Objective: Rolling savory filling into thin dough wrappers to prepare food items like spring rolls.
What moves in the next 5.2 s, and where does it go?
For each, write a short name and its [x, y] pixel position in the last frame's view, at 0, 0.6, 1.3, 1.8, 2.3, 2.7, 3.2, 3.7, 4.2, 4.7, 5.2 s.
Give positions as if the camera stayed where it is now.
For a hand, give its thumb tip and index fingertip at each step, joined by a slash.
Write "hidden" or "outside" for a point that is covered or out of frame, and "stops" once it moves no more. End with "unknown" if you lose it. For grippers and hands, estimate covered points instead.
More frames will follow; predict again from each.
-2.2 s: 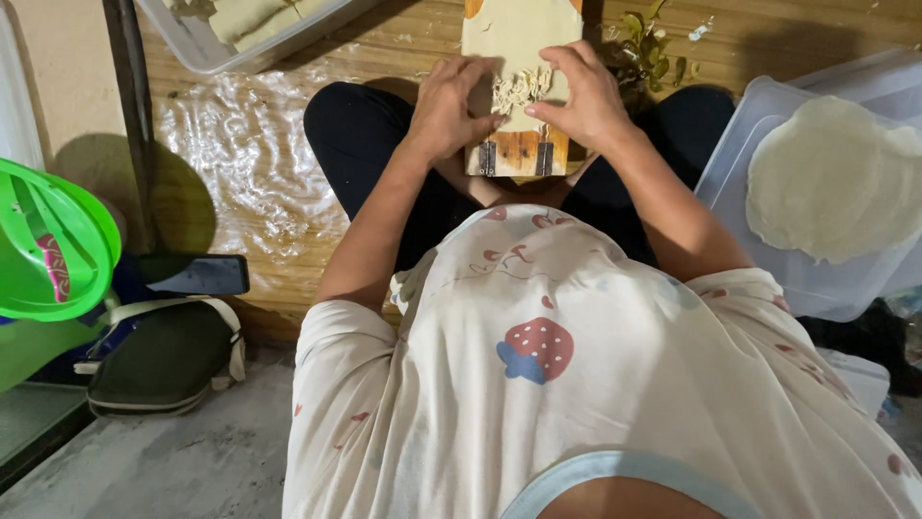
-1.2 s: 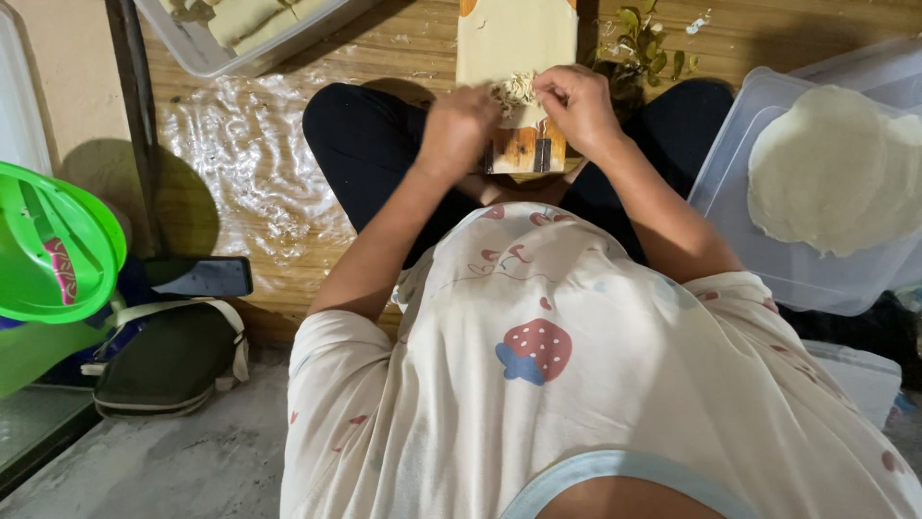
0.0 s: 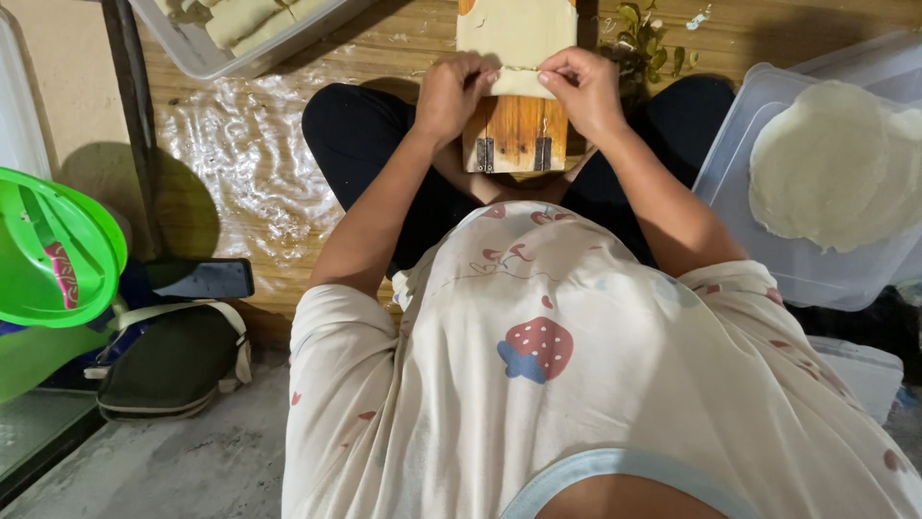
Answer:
thin dough wrapper (spring roll): [517, 46] [517, 41] [515, 44] [499, 42] [502, 43] [503, 44] [489, 41] [489, 29] [491, 44] [496, 43] [506, 43]
left hand: [489, 78]/[490, 75] [538, 132]/[529, 74] [538, 128]/[537, 79] [525, 126]/[526, 74] [523, 122]/[519, 76] [513, 102]/[518, 91] [465, 99]/[457, 95] [478, 92]/[476, 80] [490, 102]/[488, 90] [501, 100]/[491, 77] [496, 107]/[491, 74]
right hand: [545, 75]/[542, 73] [544, 76]/[539, 65] [554, 144]/[560, 112] [529, 153]/[561, 115] [544, 152]/[562, 112] [564, 126]/[576, 93] [479, 95]/[479, 91] [483, 47]/[481, 40] [496, 40]/[494, 7] [521, 24]/[515, 19] [524, 110]/[522, 85]

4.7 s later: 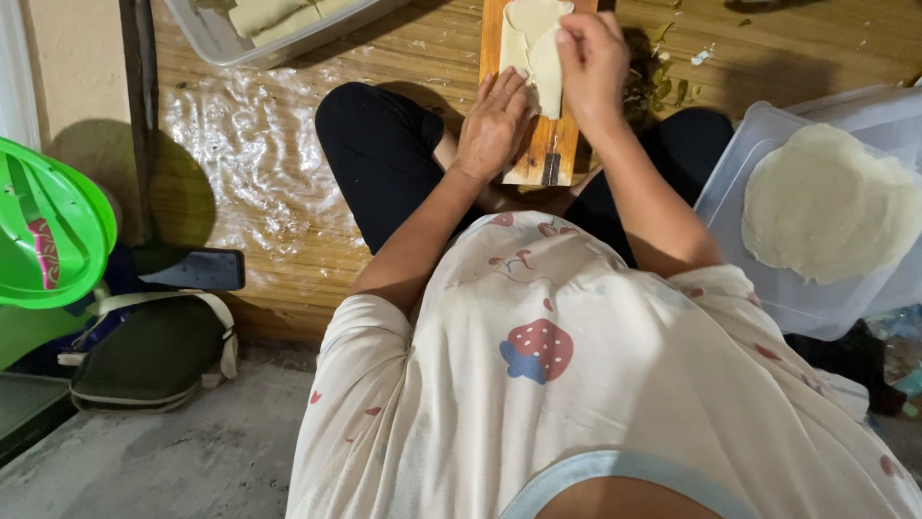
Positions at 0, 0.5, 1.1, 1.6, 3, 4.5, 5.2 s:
thin dough wrapper (spring roll): [534, 55] [546, 56] [552, 54] [561, 49] [576, 6] [531, 77] [527, 81]
left hand: [532, 110]/[526, 87] [527, 117]/[527, 84] [525, 87]/[529, 81] [539, 96]/[554, 64] [560, 12]/outside [510, 88]/[525, 28] [508, 32]/[504, 21]
right hand: [562, 39]/[557, 34] [554, 122]/[556, 98] [575, 90]/[566, 86] [570, 93]/[569, 73] outside [531, 96]/[532, 53] [544, 92]/[534, 71]

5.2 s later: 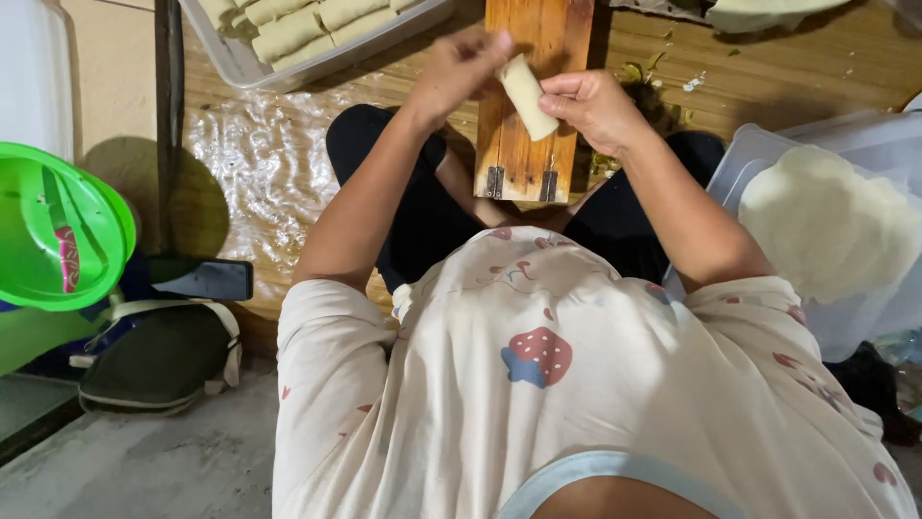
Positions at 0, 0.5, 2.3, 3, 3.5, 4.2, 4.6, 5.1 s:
thin dough wrapper (spring roll): [527, 97] [519, 114] hidden hidden hidden hidden hidden hidden
thin round dough wrapper: hidden hidden hidden [805, 188] [777, 199] [776, 202] [808, 207] [801, 213]
left hand: [508, 50]/[506, 42] [502, 77]/[507, 93] outside [661, 110]/[669, 99] [688, 256]/[727, 228] [684, 260]/[723, 233] [763, 200]/[787, 193] [789, 194]/[785, 195]
right hand: [544, 106]/[534, 88] [534, 121]/[523, 105] [516, 135]/[509, 124] [817, 218]/[820, 215] [836, 216]/[839, 217] [830, 216]/[824, 220] [836, 210]/[849, 205] [803, 231]/[842, 220]

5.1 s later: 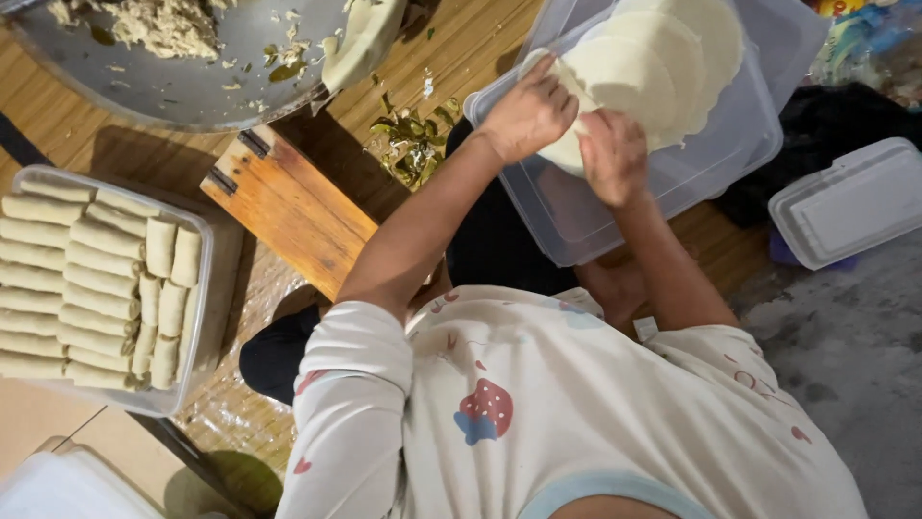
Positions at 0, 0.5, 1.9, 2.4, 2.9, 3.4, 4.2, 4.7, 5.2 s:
thin round dough wrapper: [573, 115] [549, 163] [346, 257] [314, 236] [348, 224] [311, 224] [354, 202] [300, 148] [333, 173]
left hand: [559, 102]/[557, 106] [528, 193]/[526, 191] [337, 229]/[340, 253] [266, 257]/[292, 246] [332, 255]/[317, 201] [308, 244]/[296, 235] [321, 218]/[318, 204] [304, 194]/[296, 171] [353, 218]/[329, 197]
right hand: [580, 136]/[588, 111] [595, 195]/[589, 182] [310, 170]/[317, 191] [312, 161]/[317, 201] [274, 180]/[315, 210] [348, 219]/[319, 213] [367, 166]/[352, 168] [346, 150]/[322, 149] [384, 177]/[361, 171]

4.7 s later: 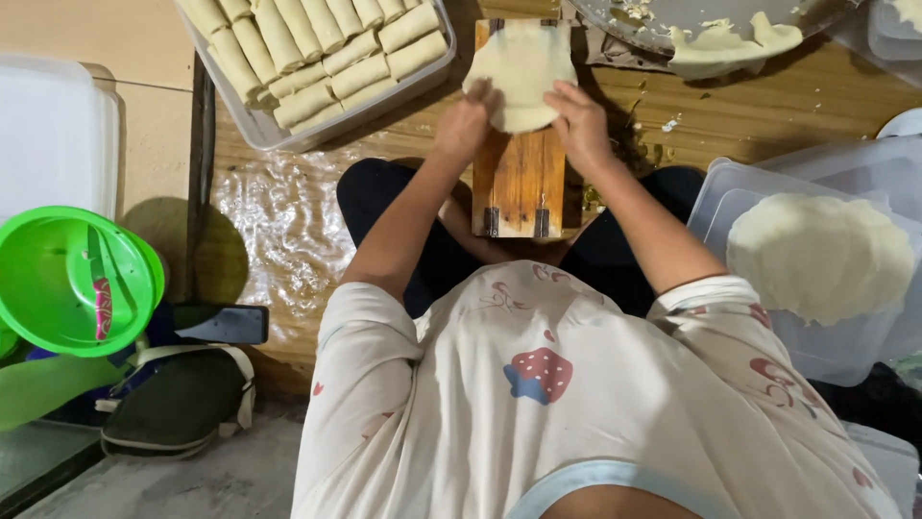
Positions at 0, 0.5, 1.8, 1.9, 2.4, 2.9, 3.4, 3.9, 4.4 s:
thin round dough wrapper: [520, 76] [517, 118] [505, 102] stops
portion of shredded filling: hidden hidden hidden hidden hidden hidden hidden outside [588, 33]
left hand: [477, 109]/[493, 88] [488, 161]/[492, 130] [548, 183]/[537, 136] [549, 184]/[538, 137] [547, 185]/[536, 139] [548, 185]/[537, 139] [546, 182]/[536, 136] [547, 185]/[537, 135] [526, 178]/[514, 139]
right hand: [555, 112]/[543, 94] [550, 157]/[543, 137] outside outside outside outside outside outside [583, 24]/[588, 31]

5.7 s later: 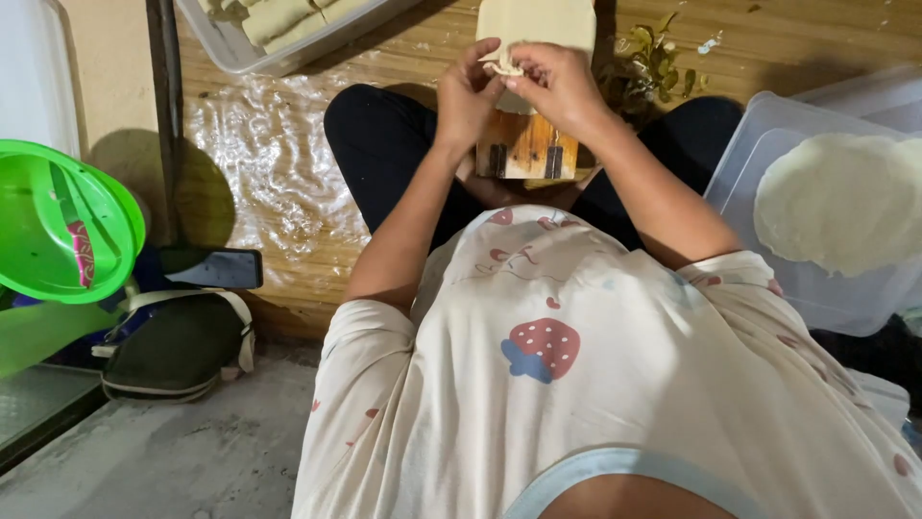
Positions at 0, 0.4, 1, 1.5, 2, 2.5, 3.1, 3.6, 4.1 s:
portion of shredded filling: [506, 63] [526, 66] [519, 64] [525, 71] [532, 65] [527, 80] [526, 81] [522, 85] [515, 82]
left hand: [500, 84]/[494, 44] [498, 79]/[495, 47] [517, 77]/[501, 36] [503, 78]/[511, 68] [520, 79]/[522, 48] [511, 83]/[508, 51] [494, 101]/[508, 57] [508, 107]/[503, 59] [497, 101]/[497, 71]
right hand: [519, 82]/[511, 61] [592, 28]/[587, 32] [532, 79]/[522, 71] [549, 72]/[538, 73] [540, 80]/[539, 70] [544, 74]/[536, 70] [536, 102]/[529, 60] [539, 97]/[532, 66] [538, 93]/[534, 93]

